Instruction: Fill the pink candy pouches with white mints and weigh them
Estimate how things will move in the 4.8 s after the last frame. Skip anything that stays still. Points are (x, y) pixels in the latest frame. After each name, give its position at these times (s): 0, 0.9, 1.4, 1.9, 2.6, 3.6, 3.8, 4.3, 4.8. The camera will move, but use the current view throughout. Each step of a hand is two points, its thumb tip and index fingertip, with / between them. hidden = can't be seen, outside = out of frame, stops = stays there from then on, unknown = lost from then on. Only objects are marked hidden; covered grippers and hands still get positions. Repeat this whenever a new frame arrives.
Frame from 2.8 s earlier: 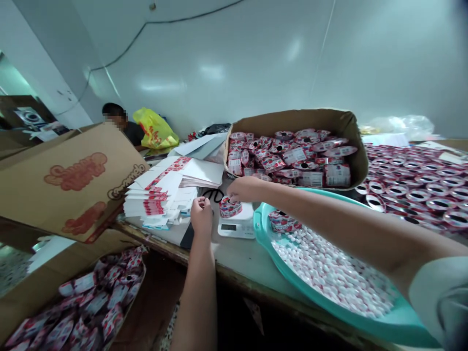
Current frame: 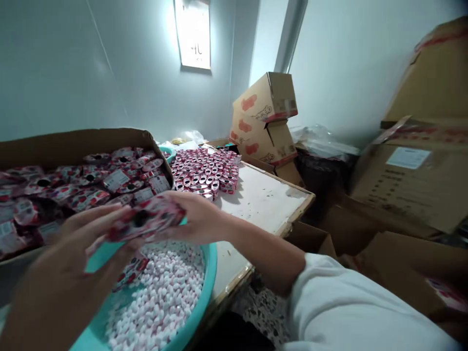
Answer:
pink candy pouch: (146, 219) (231, 185) hidden hidden hidden hidden hidden hidden hidden
pink candy pouch: (130, 271) (126, 268) (100, 239) (129, 259) (119, 259) (106, 256) (109, 251) (114, 251) (120, 257)
right hand: (153, 240)/(151, 211) (224, 187)/(234, 183) (154, 275)/(141, 263) unknown

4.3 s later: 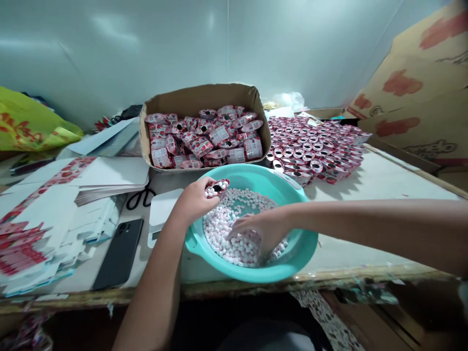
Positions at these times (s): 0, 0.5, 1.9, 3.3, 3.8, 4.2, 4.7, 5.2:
right hand: (267, 269)/(226, 241) (243, 251)/(223, 240) (240, 236)/(225, 211) (223, 185)/(216, 178) (224, 186)/(224, 188) (226, 184)/(221, 188) (232, 186)/(226, 187) (227, 188)/(222, 191)

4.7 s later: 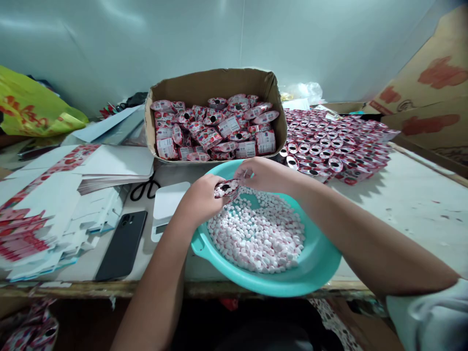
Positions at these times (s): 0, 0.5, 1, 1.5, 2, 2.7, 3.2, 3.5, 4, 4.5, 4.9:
pink candy pouch: (227, 189) (226, 189) (226, 189) (226, 187) (226, 188) (226, 186) (227, 185) (228, 184) (229, 183) stops
right hand: (243, 182)/(235, 183) (237, 184)/(232, 188) (234, 184)/(226, 186) (231, 187)/(222, 185) (241, 190)/(223, 172) (235, 192)/(229, 185) (232, 191)/(232, 184) (230, 192)/(233, 183) (235, 189)/(233, 182) unknown

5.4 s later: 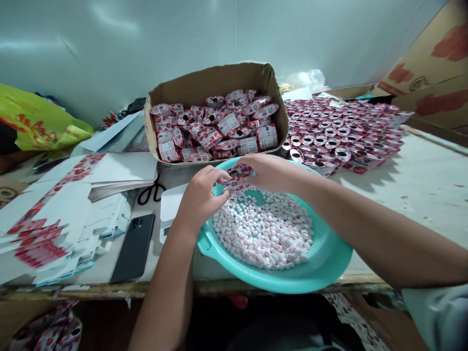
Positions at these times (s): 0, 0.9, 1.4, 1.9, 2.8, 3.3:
pink candy pouch: (237, 177) (167, 177) (175, 188) (179, 190) (173, 190) (173, 190)
pink candy pouch: (209, 137) (209, 137) (204, 136) (236, 144) (216, 174) (219, 172)
left hand: (227, 188)/(230, 181) (173, 186)/(165, 170) (176, 197)/(171, 183) (178, 176)/(172, 164) (226, 188)/(224, 176) (227, 187)/(224, 179)

